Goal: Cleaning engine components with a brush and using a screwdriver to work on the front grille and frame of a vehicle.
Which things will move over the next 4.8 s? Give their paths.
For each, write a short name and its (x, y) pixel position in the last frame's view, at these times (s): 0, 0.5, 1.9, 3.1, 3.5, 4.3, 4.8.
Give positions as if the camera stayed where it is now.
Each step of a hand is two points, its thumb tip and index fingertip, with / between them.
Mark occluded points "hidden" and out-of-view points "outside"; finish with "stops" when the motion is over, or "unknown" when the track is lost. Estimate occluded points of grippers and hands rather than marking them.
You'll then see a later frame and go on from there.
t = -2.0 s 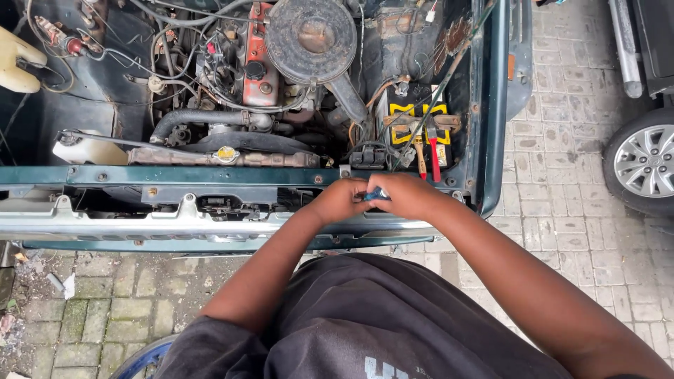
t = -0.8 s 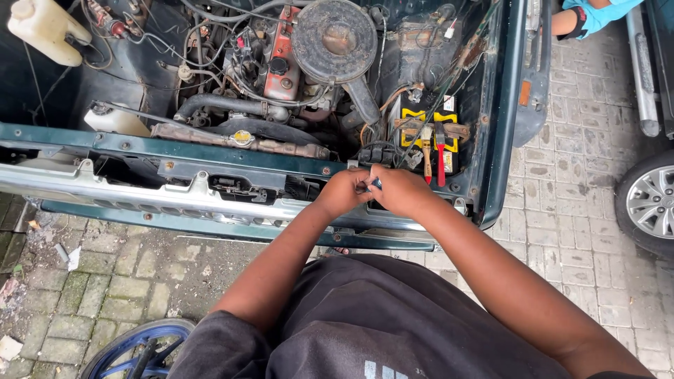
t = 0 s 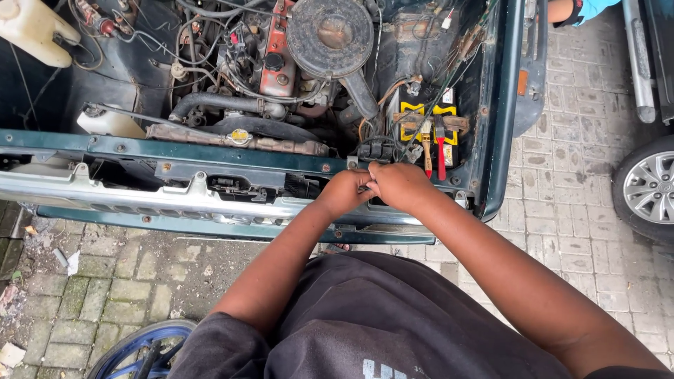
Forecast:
blue-handled screwdriver: (371, 183) (367, 187) (365, 188) (372, 191) (373, 191) (375, 190) (405, 200)
left hand: (378, 192)/(372, 190) (382, 191)/(376, 191) (376, 194)/(381, 188) (352, 193)/(355, 199) (356, 198)/(359, 191) (357, 192)/(358, 187) (353, 195)/(356, 186)
right hand: (370, 185)/(378, 177) (374, 187)/(386, 176) (371, 193)/(385, 190) (379, 196)/(389, 200) (374, 192)/(385, 200) (384, 197)/(392, 200) (408, 207)/(408, 197)

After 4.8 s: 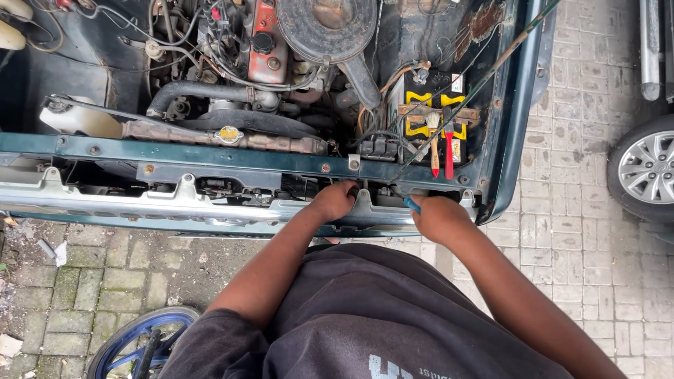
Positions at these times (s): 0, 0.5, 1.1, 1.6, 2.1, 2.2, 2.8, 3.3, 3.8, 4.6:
blue-handled screwdriver: (410, 203) (403, 214) (395, 247) (352, 256) (277, 230) (268, 224) (234, 229) (173, 193) stops
left hand: (354, 195)/(357, 183) (351, 197)/(357, 183) (325, 218)/(327, 198) (290, 259)/(279, 218) (207, 226)/(216, 211) (198, 224)/(203, 205) (193, 232)/(195, 191) (180, 232)/(170, 189) stops
right hand: (413, 213)/(413, 199) (408, 224)/(408, 207) (405, 262)/(399, 241) (363, 270)/(357, 249) (279, 243)/(284, 221) (269, 241)/(276, 221) (231, 242)/(244, 223) (170, 206)/(177, 188) stops

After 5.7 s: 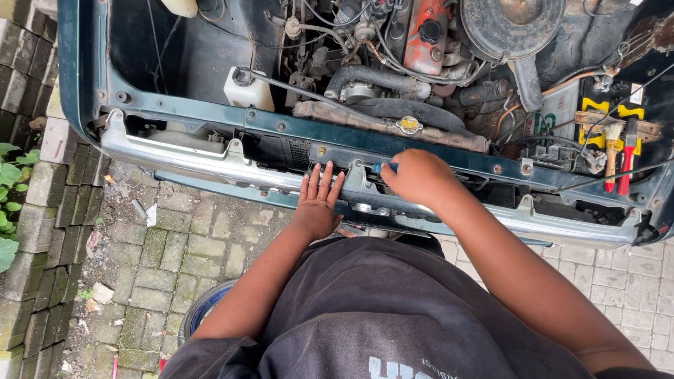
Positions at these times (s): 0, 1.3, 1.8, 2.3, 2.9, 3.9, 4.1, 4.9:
blue-handled screwdriver: (380, 168) (348, 155) (351, 158) (361, 155) (361, 154) (360, 156) (366, 155) (368, 154)
left hand: (341, 217)/(341, 174) (353, 169)/(350, 140) (365, 164)/(356, 164) (372, 164)/(370, 162) (371, 162)/(372, 159) (372, 163)/(371, 163) (370, 165)/(370, 162) (367, 162)/(366, 165)
right hand: (383, 165)/(393, 166) (366, 147)/(374, 160) (357, 150)/(368, 154) (354, 158)/(368, 153) (364, 154)/(383, 157) (361, 151)/(386, 157) (367, 165)/(377, 146) (362, 155)/(385, 158)

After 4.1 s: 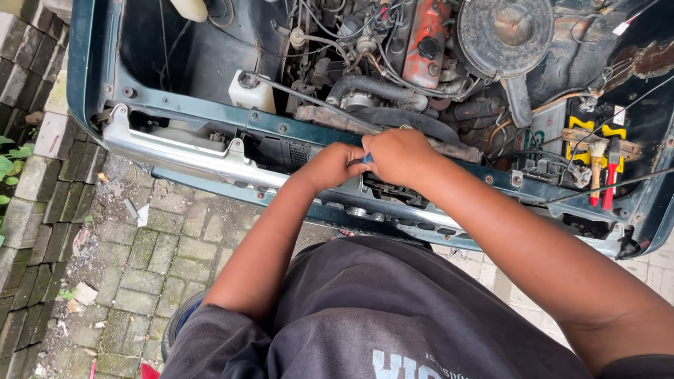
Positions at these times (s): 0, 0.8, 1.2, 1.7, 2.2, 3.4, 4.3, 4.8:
blue-handled screwdriver: (366, 159) (369, 159) (370, 159) (366, 171) (383, 174) (409, 197) (429, 220) (442, 233)
left hand: (371, 169)/(370, 167) (368, 167)/(366, 170) (353, 167)/(347, 136) (286, 134)/(281, 125) (290, 132)/(285, 130) (349, 178)/(327, 140) (337, 153)/(353, 142) (362, 207)/(361, 221)
right hand: (367, 169)/(377, 151) (363, 158)/(385, 162) (363, 155)/(378, 161) (361, 170)/(369, 167) (385, 176)/(387, 166) (422, 198)/(415, 190) (444, 223)/(433, 213) (458, 236)/(443, 226)

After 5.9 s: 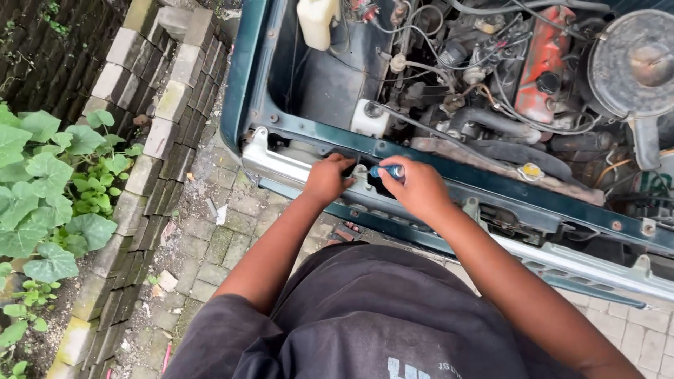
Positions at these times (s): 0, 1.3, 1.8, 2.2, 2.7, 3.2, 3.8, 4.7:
blue-handled screwdriver: (383, 172) (370, 159) (366, 154) (346, 153) (357, 146) stops
left hand: (352, 180)/(354, 163) (347, 176)/(349, 170) (347, 175)/(347, 171) (346, 173)/(346, 168) (358, 156)/(350, 158) (360, 156)/(360, 160) (362, 163)/(367, 155) (361, 164)/(364, 154)
right hand: (383, 172)/(381, 165) (374, 160)/(376, 152) (364, 152)/(370, 150) (343, 158)/(346, 151) (349, 147)/(361, 144) (348, 149)/(367, 153) (349, 158)/(369, 154) (351, 158)/(374, 156)

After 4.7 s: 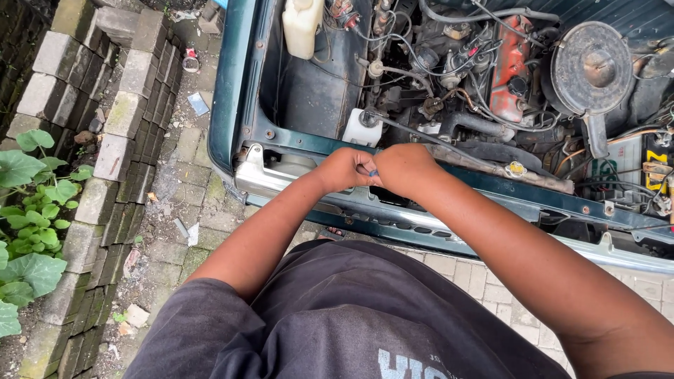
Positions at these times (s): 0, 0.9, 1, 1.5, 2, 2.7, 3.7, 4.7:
blue-handled screwdriver: (372, 173) (377, 166) (376, 165) (373, 171) (382, 164) (371, 173) (375, 174) (378, 175)

